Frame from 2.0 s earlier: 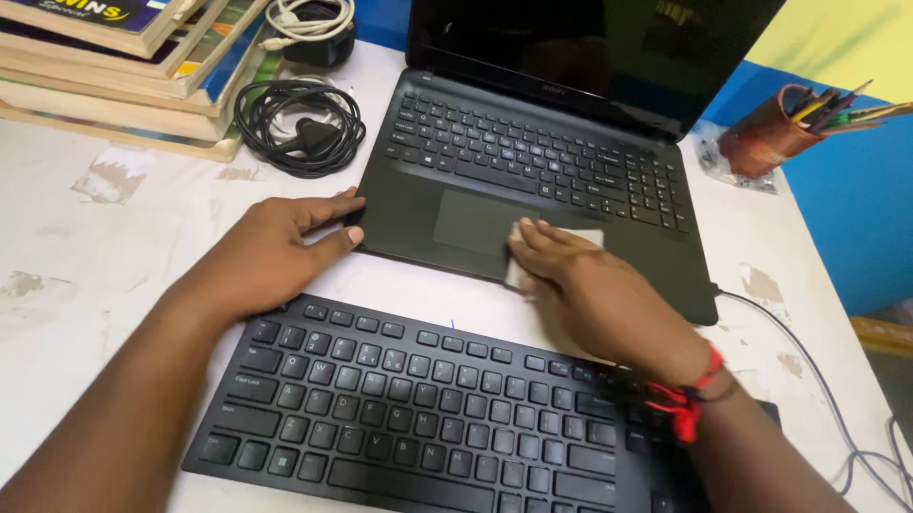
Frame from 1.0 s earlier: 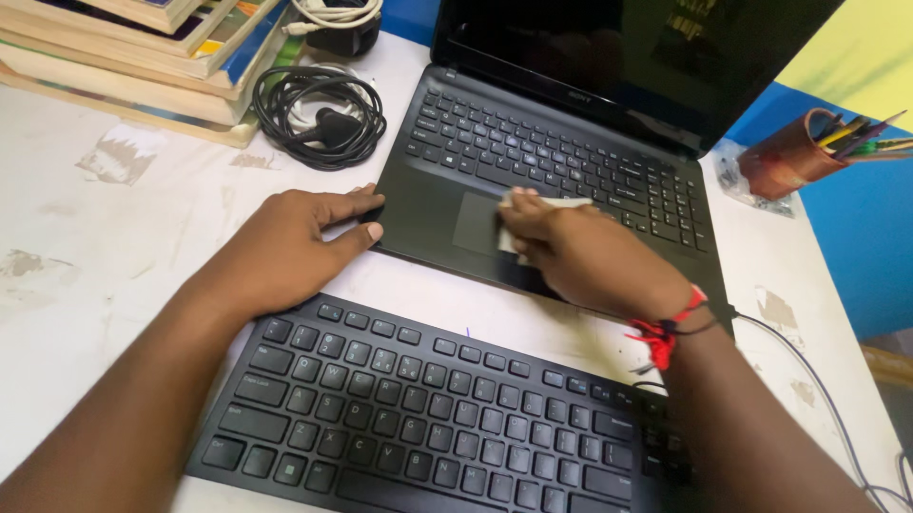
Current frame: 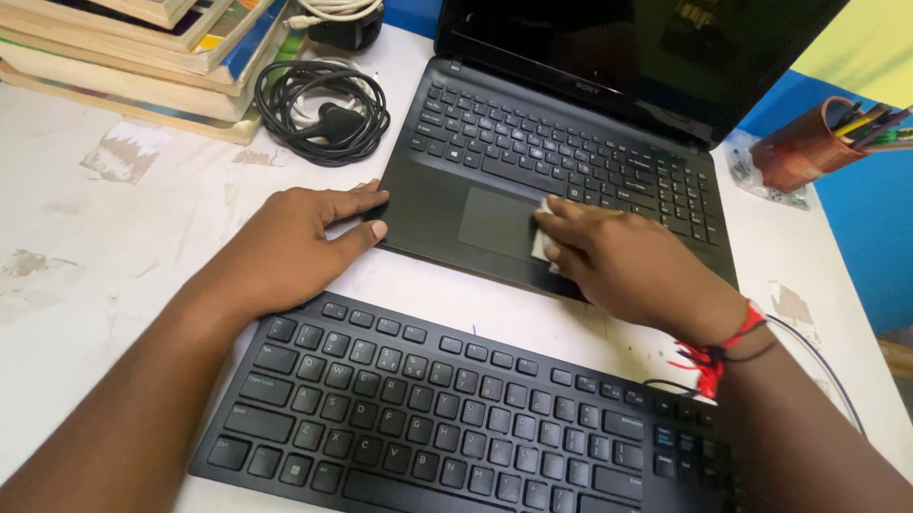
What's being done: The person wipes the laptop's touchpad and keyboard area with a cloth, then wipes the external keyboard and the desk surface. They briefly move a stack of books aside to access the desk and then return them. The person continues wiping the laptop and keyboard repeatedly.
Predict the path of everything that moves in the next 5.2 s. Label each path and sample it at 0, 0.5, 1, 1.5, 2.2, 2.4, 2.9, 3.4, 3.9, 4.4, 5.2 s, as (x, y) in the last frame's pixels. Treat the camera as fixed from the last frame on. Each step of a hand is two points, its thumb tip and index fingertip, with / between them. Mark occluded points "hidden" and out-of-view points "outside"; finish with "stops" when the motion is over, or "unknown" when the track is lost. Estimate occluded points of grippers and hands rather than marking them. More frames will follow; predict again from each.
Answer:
small grey-white cloth: (548, 232) (576, 235) (570, 260) (580, 285) (578, 290) (581, 289) (600, 293) (599, 294) (602, 292) (596, 280) (594, 297)
left hand: (380, 232)/(384, 194) (380, 232)/(383, 195) (381, 233)/(383, 197) (383, 234)/(385, 197) (383, 255)/(386, 211) (409, 270)/(409, 209) (493, 290)/(462, 240) (491, 288)/(463, 238) (475, 273)/(456, 225) (455, 256)/(429, 201) (446, 265)/(418, 202)
right hand: (556, 255)/(543, 212) (575, 259)/(572, 218) (565, 281)/(564, 232) (562, 321)/(554, 267) (561, 322)/(554, 271) (562, 319)/(558, 266) (592, 308)/(595, 263) (591, 309)/(593, 266) (591, 308)/(593, 265) (591, 315)/(568, 270) (598, 318)/(577, 262)

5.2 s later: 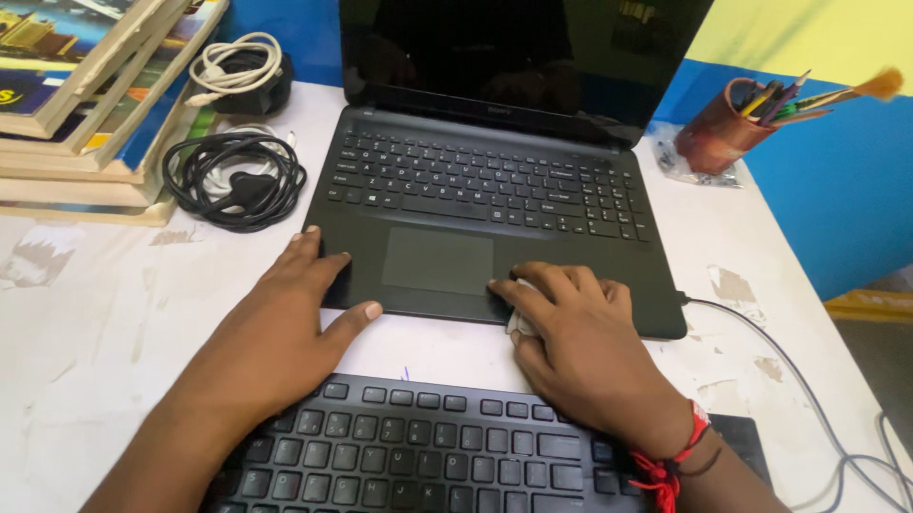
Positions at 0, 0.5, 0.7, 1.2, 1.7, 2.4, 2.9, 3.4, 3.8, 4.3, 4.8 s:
small grey-white cloth: (522, 319) (626, 270) (623, 270) (631, 272) (632, 278) (466, 316) (334, 295) (316, 253) (303, 222) (307, 195) (337, 145)
black Sony laptop: (485, 181) (485, 181) (483, 182) (482, 189) (477, 202) (476, 194) stops
left hand: (369, 311)/(340, 249) (350, 286)/(303, 245) (336, 276)/(303, 226) (321, 262)/(289, 245) (315, 262)/(288, 264) (241, 223)/(289, 230) (227, 204)/(299, 220) (220, 192)/(276, 207) (239, 199)/(291, 215) (267, 201)/(303, 228) (291, 210)/(301, 284)
right hand: (528, 341)/(502, 286) (612, 266)/(635, 239) (609, 276)/(639, 244) (613, 272)/(654, 238) (608, 282)/(640, 260) (426, 343)/(434, 265) (265, 332)/(292, 239) (262, 254)/(277, 180) (296, 246)/(296, 176) (323, 223)/(315, 213) (344, 161)/(343, 162)

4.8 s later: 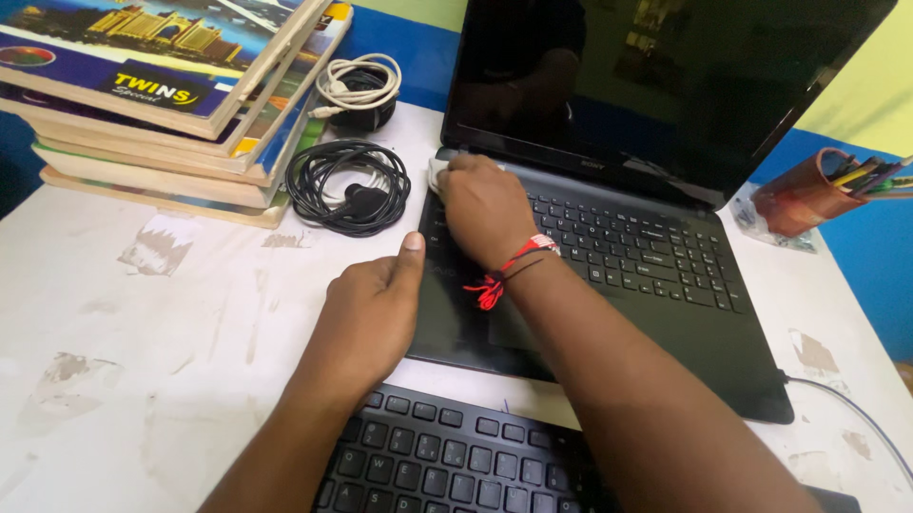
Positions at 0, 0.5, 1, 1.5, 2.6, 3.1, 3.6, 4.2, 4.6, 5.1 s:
small grey-white cloth: (441, 174) (510, 184) (657, 218) (722, 244) (716, 245) (717, 243) (718, 245) (703, 241) stops
left hand: (419, 237)/(407, 306) (420, 239)/(418, 296) (416, 242)/(412, 281) (416, 249)/(413, 282) (411, 247)/(406, 282) (408, 245)/(409, 285) (412, 250)/(408, 285) (416, 256)/(412, 289) (417, 261)/(412, 281) (419, 260)/(411, 279)
right hand: (447, 190)/(442, 190) (528, 202)/(516, 197) (671, 236)/(660, 231) (731, 256)/(733, 240) (729, 261)/(700, 230) (725, 252)/(698, 228) (733, 261)/(700, 233) (732, 258)/(697, 223) (729, 259)/(701, 224) (708, 245)/(698, 237)

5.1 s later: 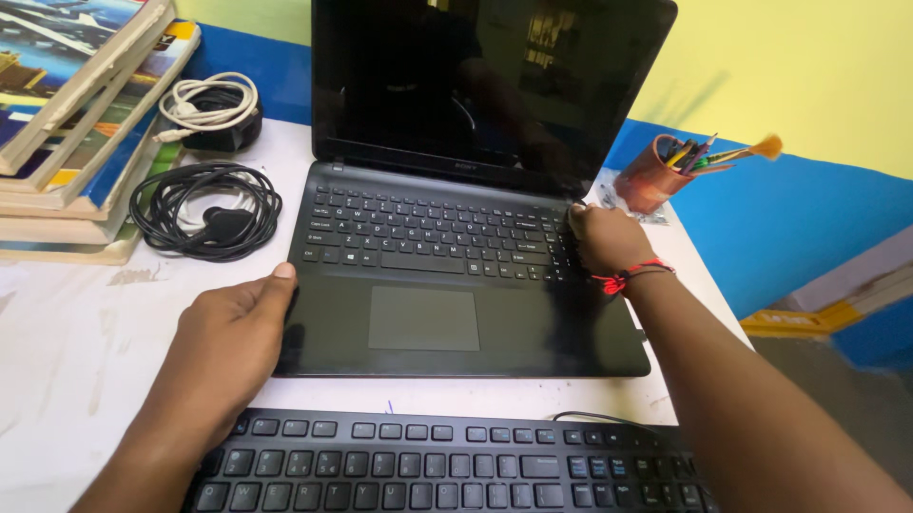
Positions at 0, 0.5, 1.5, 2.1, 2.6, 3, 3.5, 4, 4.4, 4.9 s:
small grey-white cloth: (575, 219) (533, 202) (498, 186) (430, 184) (378, 172) (347, 166) (408, 176) (540, 176) (475, 183) (641, 251)
left hand: (285, 272)/(289, 292) (286, 271)/(292, 292) (280, 296)/(290, 288) (283, 293)/(268, 265) (286, 292)/(269, 263) (291, 284)/(276, 262) (290, 283)/(289, 265) (291, 280)/(286, 265) (293, 285)/(297, 270) (285, 295)/(284, 274)
right hand: (582, 225)/(575, 219) (541, 214)/(539, 212) (474, 214)/(456, 192) (414, 227)/(386, 187) (364, 213)/(339, 180) (346, 202)/(312, 170) (433, 190)/(419, 169) (532, 176)/(554, 180) (494, 197)/(473, 183) (662, 262)/(639, 246)

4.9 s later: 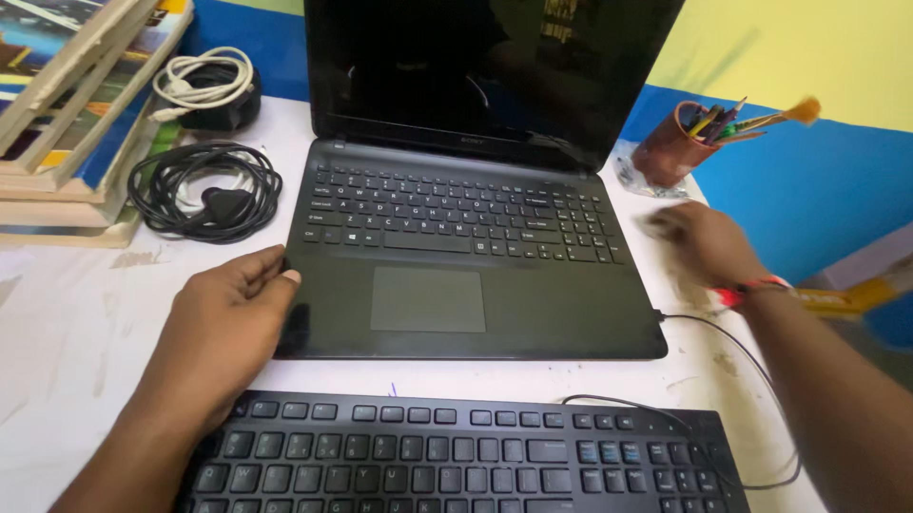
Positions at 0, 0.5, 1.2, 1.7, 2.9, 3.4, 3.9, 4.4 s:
small grey-white cloth: (658, 225) (643, 272) (610, 298) (353, 343) (177, 258) (241, 253) outside outside
left hand: (295, 275)/(293, 255) (302, 278)/(295, 260) (258, 269)/(236, 243) (340, 341)/(338, 307) (180, 301)/(180, 281) (192, 299)/(243, 261) outside outside
right hand: (680, 237)/(656, 220) (655, 277)/(634, 265) (678, 274)/(663, 265) (384, 379)/(354, 351) (569, 441)/(544, 419) (562, 455)/(537, 431) (562, 463)/(535, 436) (551, 466)/(524, 442)

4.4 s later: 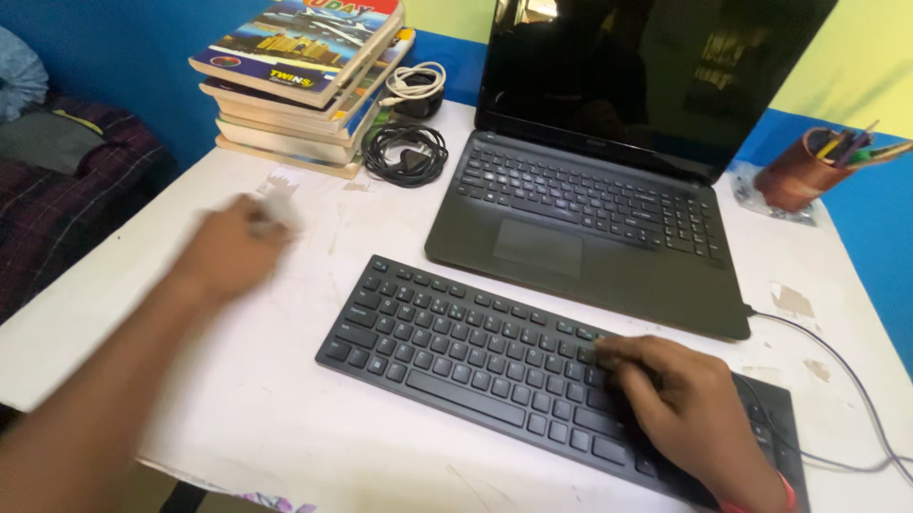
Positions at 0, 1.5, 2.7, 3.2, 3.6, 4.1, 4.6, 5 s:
small grey-white cloth: (277, 211) (175, 155) (235, 217) stops
stack of books: (302, 80) (302, 80) (302, 80) (297, 62) stops
left hand: (278, 236)/(260, 224) (149, 184)/(160, 173) (167, 74)/(204, 89) (176, 54)/(221, 62) (193, 59)/(231, 66) (191, 51)/(227, 48) (181, 59)/(226, 62) (187, 61)/(235, 69)
right hand: (625, 368)/(605, 349) (635, 354)/(619, 333) (410, 177)/(415, 176) (342, 52)/(366, 80) (332, 54)/(355, 65) (311, 58)/(367, 54) outside/(363, 21) (344, 16)/(378, 43)

